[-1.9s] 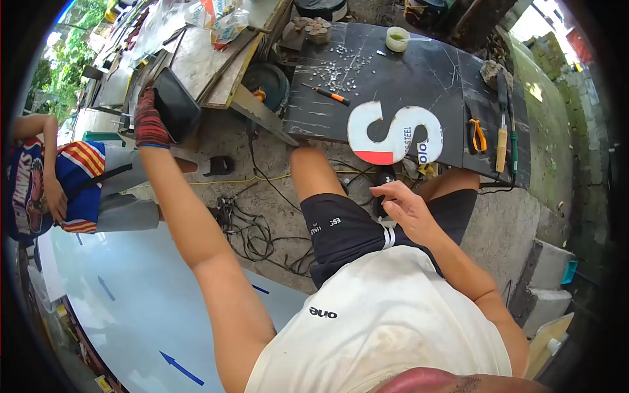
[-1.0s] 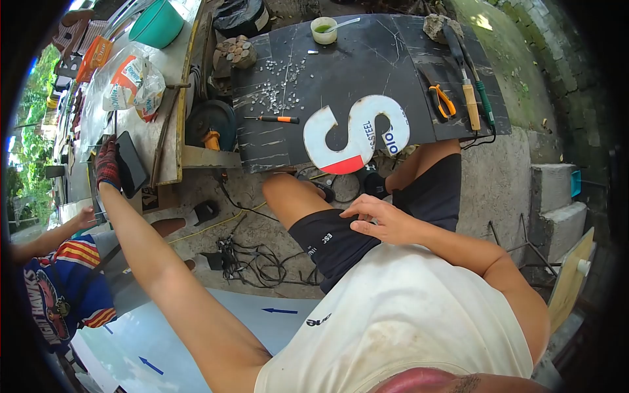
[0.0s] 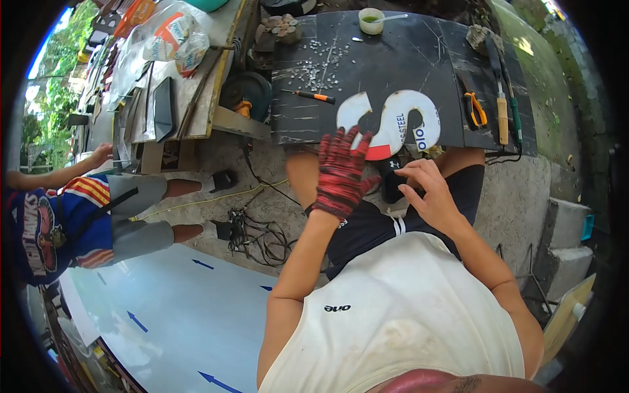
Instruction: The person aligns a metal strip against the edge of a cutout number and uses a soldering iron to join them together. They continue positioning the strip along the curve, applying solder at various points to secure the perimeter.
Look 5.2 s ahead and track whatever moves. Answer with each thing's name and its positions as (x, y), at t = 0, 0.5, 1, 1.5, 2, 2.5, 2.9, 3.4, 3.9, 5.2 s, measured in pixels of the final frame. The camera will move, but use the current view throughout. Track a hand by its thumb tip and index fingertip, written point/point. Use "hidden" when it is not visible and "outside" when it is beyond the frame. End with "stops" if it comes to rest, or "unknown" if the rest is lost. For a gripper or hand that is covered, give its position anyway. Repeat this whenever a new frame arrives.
S-shaped metal cutout: (390, 126) (408, 105) (385, 112) (393, 115) stops
long shiny metal strip: hidden hidden hidden hidden hidden (177, 32) (165, 39) (130, 52) (243, 87) (377, 185)
left hand: (371, 173)/(362, 133) (373, 138)/(375, 115) (384, 143)/(383, 141) (301, 121)/(297, 108) (180, 24)/(186, 22) (172, 45)/(167, 41) (156, 39)/(160, 39) (123, 70)/(133, 55) (335, 132)/(338, 104) (380, 194)/(377, 171)
right hand: (403, 190)/(401, 174) (431, 183)/(428, 170) (417, 180)/(413, 166) (390, 183)/(386, 170) (369, 177)/(362, 165) (362, 157)/(354, 147) (369, 157)/(362, 146) (369, 161)/(360, 148) (389, 117)/(365, 108) (458, 150)/(444, 156)

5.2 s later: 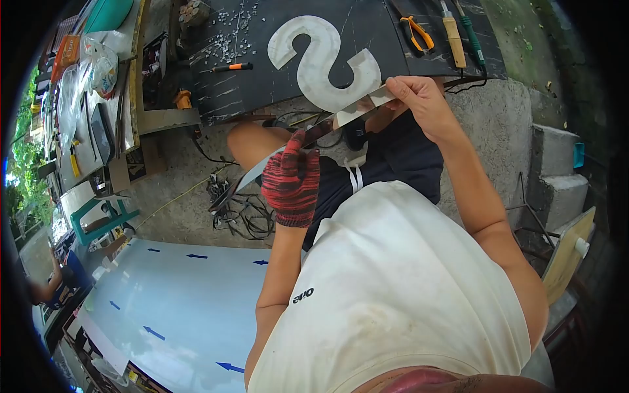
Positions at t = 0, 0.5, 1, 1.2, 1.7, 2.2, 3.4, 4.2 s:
long shiny metal strip: (300, 143) (302, 139) (269, 133) (269, 129) (276, 124) (277, 121) (277, 126) (266, 124)
left hand: (309, 151)/(296, 128) (323, 127)/(331, 97) (314, 105)/(322, 82) (313, 105)/(322, 80) (307, 104)/(321, 78) (316, 101)/(330, 76) (311, 103)/(325, 78) (300, 95)/(311, 71)
right hand: (390, 81)/(377, 91) (388, 72)/(379, 83) (379, 91)/(376, 96) (374, 91)/(369, 98) (368, 90)/(362, 97) (368, 90)/(361, 99) (374, 84)/(367, 59) (377, 79)/(372, 51)

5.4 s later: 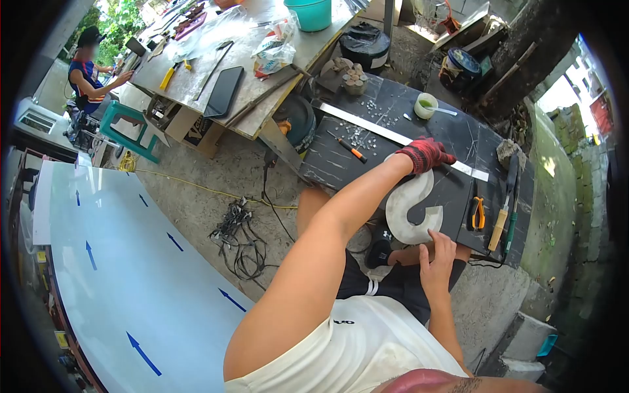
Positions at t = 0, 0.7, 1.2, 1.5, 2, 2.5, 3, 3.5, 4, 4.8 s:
shorter shiny metal strip: hidden hidden hidden (261, 25) (237, 10) outside hidden (476, 252) (440, 221) (357, 222)
left hand: (439, 165)/(451, 161) outside (278, 39)/(283, 21) (288, 24)/(280, 17) outside unknown
right hand: (423, 248)/(432, 232) (400, 223)/(401, 206) (402, 203)/(401, 189) (401, 201)/(400, 187) (401, 210)/(400, 195) (401, 240)/(401, 225) (408, 266)/(412, 253) (363, 283)/(365, 259) (380, 262)/(373, 261) (432, 250)/(438, 236)

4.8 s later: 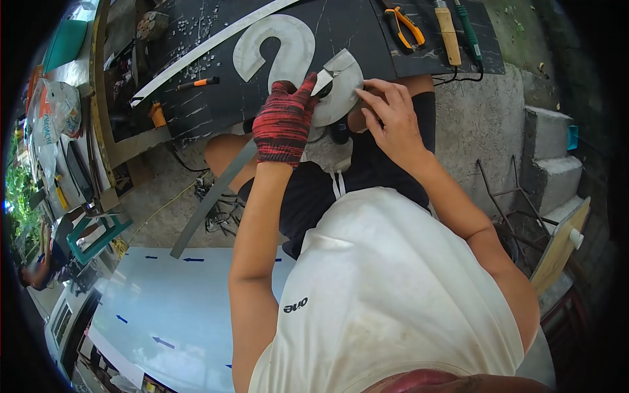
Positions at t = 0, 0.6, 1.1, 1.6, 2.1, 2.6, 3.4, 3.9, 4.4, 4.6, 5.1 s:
shorter shiny metal strip: (254, 149) (268, 132) (267, 126) (267, 128) (268, 129) (275, 164) (341, 167) (339, 171) (340, 151) stops
left hand: (314, 103)/(312, 77) (310, 100)/(312, 77) (310, 99)/(311, 77) (310, 99)/(312, 76) (310, 101)/(312, 77) (315, 132)/(316, 103) (340, 170)/(349, 154) (346, 161)/(353, 154) (341, 155)/(338, 141) (341, 158)/(338, 144) (343, 160)/(342, 148)
right hand: (368, 112)/(362, 92) (357, 103)/(349, 75) (358, 102)/(348, 73) (357, 103)/(348, 72) (359, 102)/(349, 72) (362, 92)/(364, 59) (375, 112)/(363, 98) (371, 120)/(360, 111) (354, 140)/(350, 119) (354, 143)/(350, 131) (352, 143)/(348, 132)

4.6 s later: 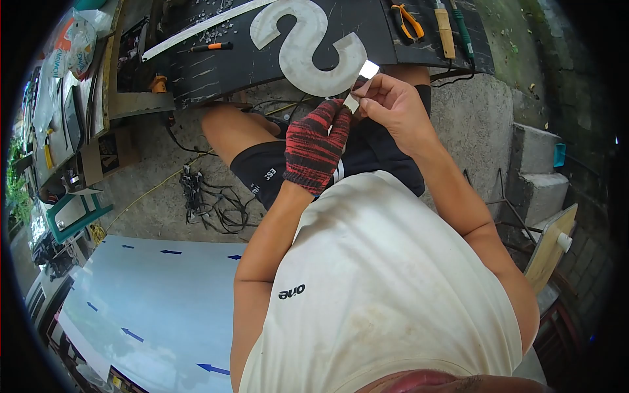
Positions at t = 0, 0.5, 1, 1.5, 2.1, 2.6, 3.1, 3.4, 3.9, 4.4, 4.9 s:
shorter shiny metal strip: (344, 113) (348, 113) (343, 114) (342, 127) (329, 136) (321, 134) (299, 115) (278, 99) (269, 84) (329, 116) (324, 127)
left hand: (346, 117)/(343, 105) (348, 117)/(347, 109) (343, 113)/(344, 107) (343, 111)/(348, 110) (337, 103)/(345, 102) (328, 98)/(338, 97) (312, 119)/(306, 98) (283, 92)/(279, 73) (277, 78)/(274, 59) (337, 94)/(337, 88) (331, 77)/(336, 72)
right hand: (359, 101)/(356, 92) (358, 101)/(355, 92) (363, 105)/(362, 81) (381, 98)/(377, 84) (367, 97)/(369, 90) (357, 94)/(361, 89) (361, 90)/(371, 72) (372, 90)/(376, 88) (357, 101)/(361, 97) (368, 70)/(376, 56) (361, 77)/(368, 67)

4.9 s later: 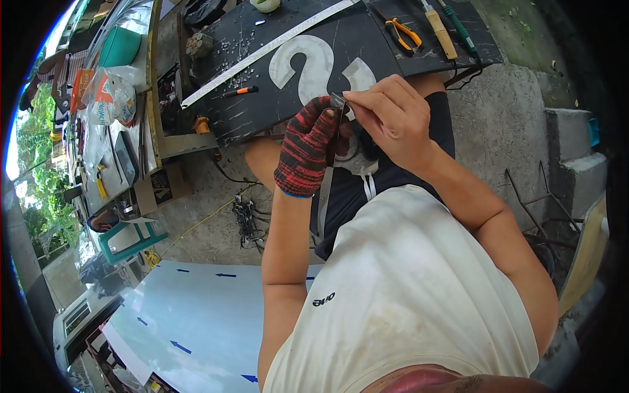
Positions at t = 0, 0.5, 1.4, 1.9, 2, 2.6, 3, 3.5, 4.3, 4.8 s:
S-shaped metal cutout: (316, 75) (316, 75) (316, 75) (315, 80) (314, 81) (316, 82) (315, 76) (316, 80) (322, 90) (299, 106)
shorter shiny metal strip: (331, 152) (333, 153) (296, 130) (222, 142) (202, 152) (266, 83) (329, 65) (373, 75) (381, 76) (351, 84)
left hand: (330, 109)/(336, 103) (330, 107)/(335, 102) (303, 142)/(291, 117) (225, 148)/(215, 120) (198, 153)/(189, 122) (222, 72)/(221, 40) (348, 121)/(326, 82) (340, 127)/(342, 93) (373, 121)/(359, 90) (355, 123)/(332, 94)
right hand: (353, 104)/(353, 95) (353, 104)/(354, 96) (386, 95)/(387, 94) (360, 108)/(359, 112) (360, 111)/(358, 115) (345, 143)/(339, 103) (396, 119)/(389, 102) (431, 113)/(420, 96) (443, 95)/(430, 83) (416, 88)/(400, 79)

